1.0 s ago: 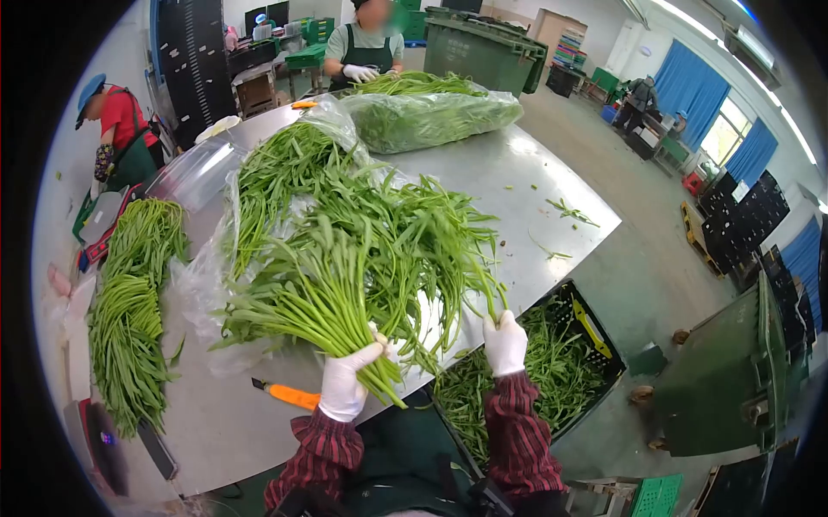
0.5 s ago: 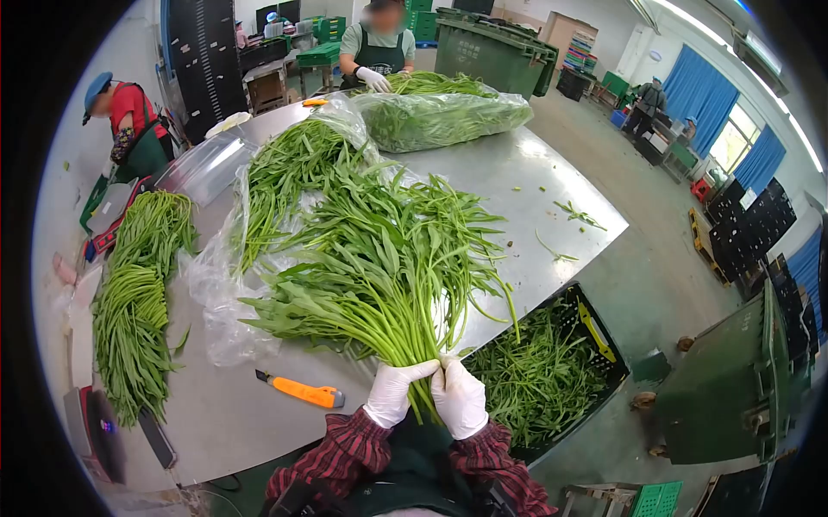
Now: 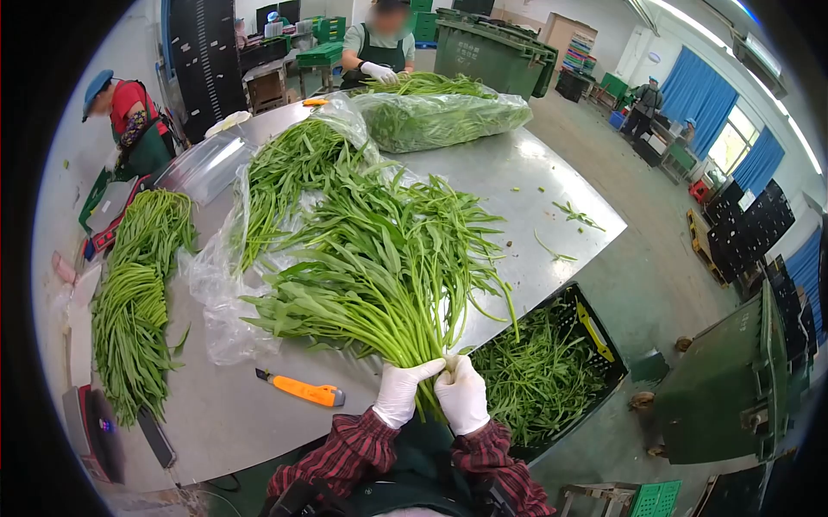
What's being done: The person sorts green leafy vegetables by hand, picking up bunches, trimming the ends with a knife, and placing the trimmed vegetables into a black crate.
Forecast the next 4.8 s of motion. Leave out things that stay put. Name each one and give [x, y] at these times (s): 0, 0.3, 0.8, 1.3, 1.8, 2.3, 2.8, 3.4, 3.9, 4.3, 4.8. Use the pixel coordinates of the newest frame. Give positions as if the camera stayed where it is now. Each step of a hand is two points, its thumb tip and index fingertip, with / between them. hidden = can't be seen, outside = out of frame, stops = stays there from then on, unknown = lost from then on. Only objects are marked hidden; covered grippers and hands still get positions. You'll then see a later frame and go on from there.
bunch of green water spinach: [373, 317] [377, 318] [379, 316] [373, 297] [207, 181] [220, 244] [217, 244] [259, 259] [269, 266] [286, 277] [328, 304]
left hand: [439, 363]/[433, 343] [439, 366]/[438, 344] [436, 371]/[438, 346] [419, 381]/[420, 347] [212, 261]/[210, 249] [150, 246]/[149, 243] [150, 243]/[148, 238] [176, 241]/[178, 220] [193, 240]/[191, 224] [211, 251]/[213, 230] [251, 267]/[258, 242]
right hand: [445, 370]/[447, 357] [450, 374]/[460, 339] [469, 341]/[459, 343] [512, 340]/[508, 355] [515, 376]/[510, 392] [506, 381]/[502, 394] [502, 383]/[500, 398] [345, 283]/[365, 282] [420, 287]/[429, 297] [388, 264]/[395, 261] [407, 225]/[422, 231]

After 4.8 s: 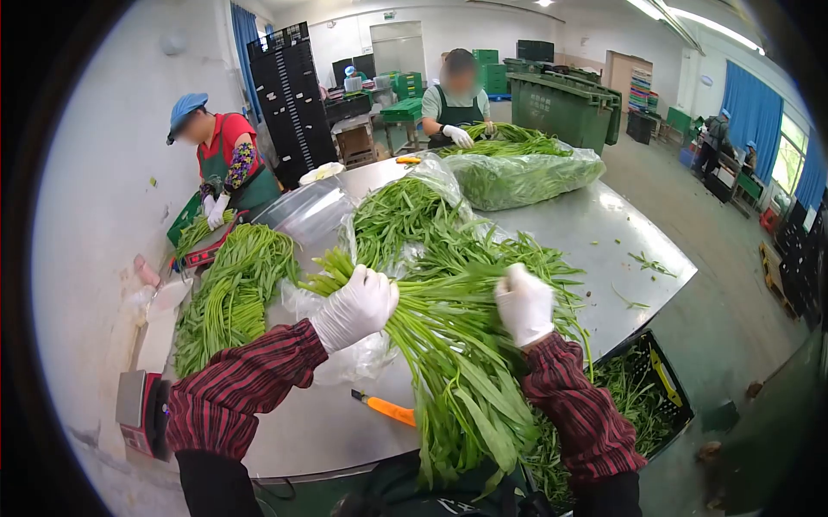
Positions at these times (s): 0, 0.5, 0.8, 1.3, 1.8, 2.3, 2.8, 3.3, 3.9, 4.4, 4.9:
bunch of green water spinach: [437, 333] [456, 216] [497, 312] [497, 351] [496, 358] [493, 334] [486, 340] [498, 345] [478, 326] [312, 292] [400, 399]
orange utility knife: [392, 411] [392, 411] [392, 411] [392, 411] [392, 411] [392, 411] [392, 411] [392, 411] [392, 411] [376, 407] [555, 397]
left hand: [375, 299]/[383, 281] [425, 310]/[431, 297] [503, 353]/[513, 349] [514, 407]/[524, 402] [517, 416]/[526, 405] [545, 388]/[545, 369] [543, 388]/[541, 375] [518, 406]/[525, 388] [536, 368]/[558, 362] [350, 249]/[366, 218] [447, 343]/[451, 332]
right hand: [503, 275]/[515, 280] [599, 329]/[595, 336] [540, 352]/[525, 341] [530, 387]/[526, 393] [566, 395]/[558, 407] [505, 424]/[528, 391] [508, 418]/[522, 400] [523, 417]/[524, 411] [523, 399]/[527, 379] [381, 415]/[400, 400] [527, 399]/[536, 394]

